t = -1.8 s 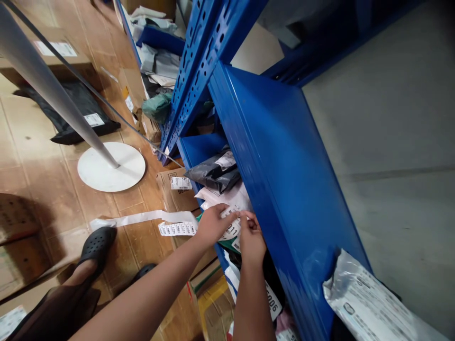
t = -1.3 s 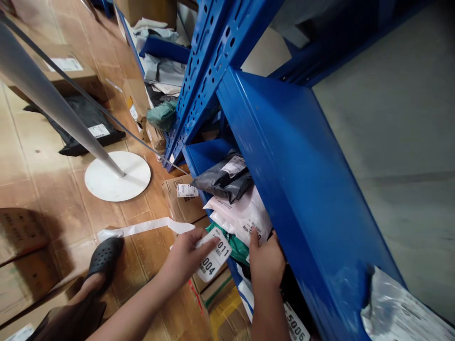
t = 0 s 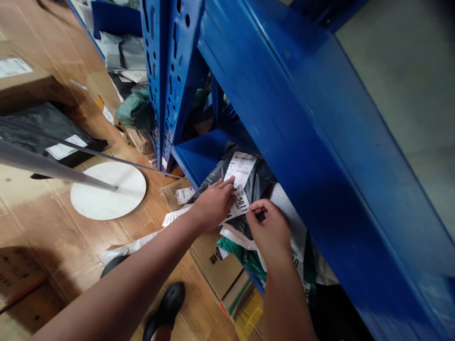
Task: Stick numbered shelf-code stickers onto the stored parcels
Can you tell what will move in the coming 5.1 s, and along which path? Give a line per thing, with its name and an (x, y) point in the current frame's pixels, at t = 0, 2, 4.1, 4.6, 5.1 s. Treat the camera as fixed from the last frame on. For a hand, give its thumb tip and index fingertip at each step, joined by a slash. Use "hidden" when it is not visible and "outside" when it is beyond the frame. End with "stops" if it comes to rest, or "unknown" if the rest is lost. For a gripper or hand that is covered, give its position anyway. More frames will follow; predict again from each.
strip of numbered stickers: (178, 216) (217, 211) hidden hidden hidden
dark grey plastic mailer: (242, 182) hidden (232, 180) stops
left hand: (235, 195)/(235, 194) (240, 173)/(241, 177) unknown

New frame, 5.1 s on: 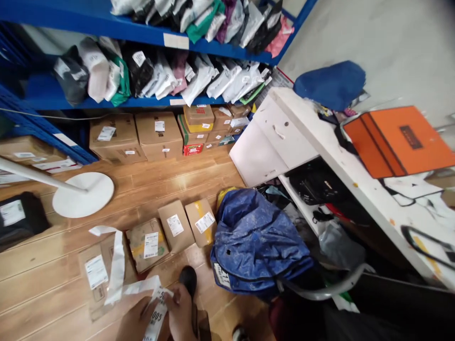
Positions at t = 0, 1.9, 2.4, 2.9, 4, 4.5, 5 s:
strip of numbered stickers: (155, 313) hidden hidden (151, 288) (158, 288) (160, 293) (162, 291)
white 5005 sticker: (158, 315) hidden hidden (160, 276) (171, 262) (177, 258) hidden
white 5006 sticker: hidden hidden hidden (155, 284) (168, 272) (170, 272) (173, 271)
right hand: (161, 293)/(167, 294) (205, 236)/(205, 235) (153, 279)/(151, 270) (161, 289)/(161, 288) (171, 263)/(173, 262) (179, 257)/(181, 258) (183, 253)/(184, 253)

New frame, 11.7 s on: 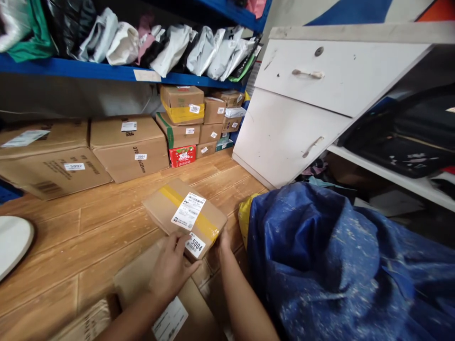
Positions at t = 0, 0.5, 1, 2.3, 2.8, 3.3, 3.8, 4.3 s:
white 5004 sticker: (195, 246) (194, 245) (195, 246) (195, 250) (198, 250) (205, 252) (211, 254) (210, 253)
left hand: (196, 258)/(191, 237) (185, 248)/(180, 246) (186, 242)/(185, 236) (188, 235)/(188, 239) (187, 253)/(191, 257) (201, 281)/(202, 286) (191, 262)/(197, 254) (195, 265)/(199, 259)
right hand: (223, 222)/(217, 227) (224, 228)/(222, 227) (225, 224)/(224, 219) (225, 225)/(224, 220) (196, 251)/(195, 241) (208, 280)/(201, 278) (215, 250)/(213, 249) (213, 250)/(219, 252)

